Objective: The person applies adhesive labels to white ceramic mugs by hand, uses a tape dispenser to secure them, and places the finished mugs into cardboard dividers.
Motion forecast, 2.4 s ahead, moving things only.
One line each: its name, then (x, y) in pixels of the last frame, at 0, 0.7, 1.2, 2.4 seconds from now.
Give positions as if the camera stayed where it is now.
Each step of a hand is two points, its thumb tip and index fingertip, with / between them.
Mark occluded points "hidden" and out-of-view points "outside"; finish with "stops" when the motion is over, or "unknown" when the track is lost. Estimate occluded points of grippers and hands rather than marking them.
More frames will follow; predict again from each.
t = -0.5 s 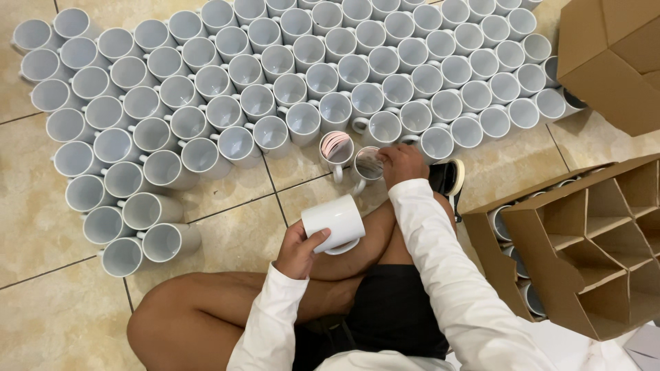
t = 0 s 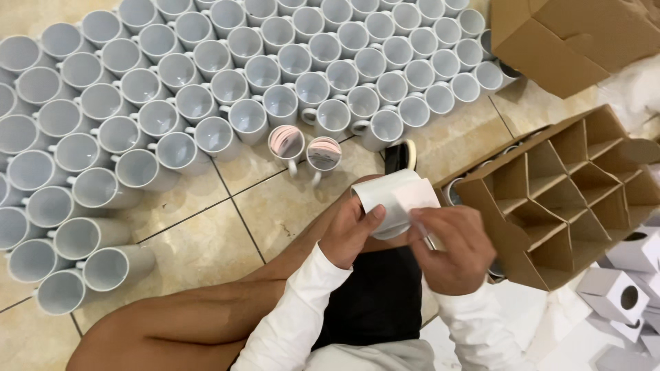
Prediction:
white ceramic mug: (388, 203) (390, 219) stops
pale pink paper label: (415, 203) (393, 218) stops
left hand: (388, 194)/(393, 190) (383, 211)/(383, 223) (394, 242)/(379, 193) (387, 238)/(375, 197)
right hand: (404, 221)/(414, 219) (389, 236)/(399, 207) (392, 236)/(402, 209) (439, 200)/(431, 186)

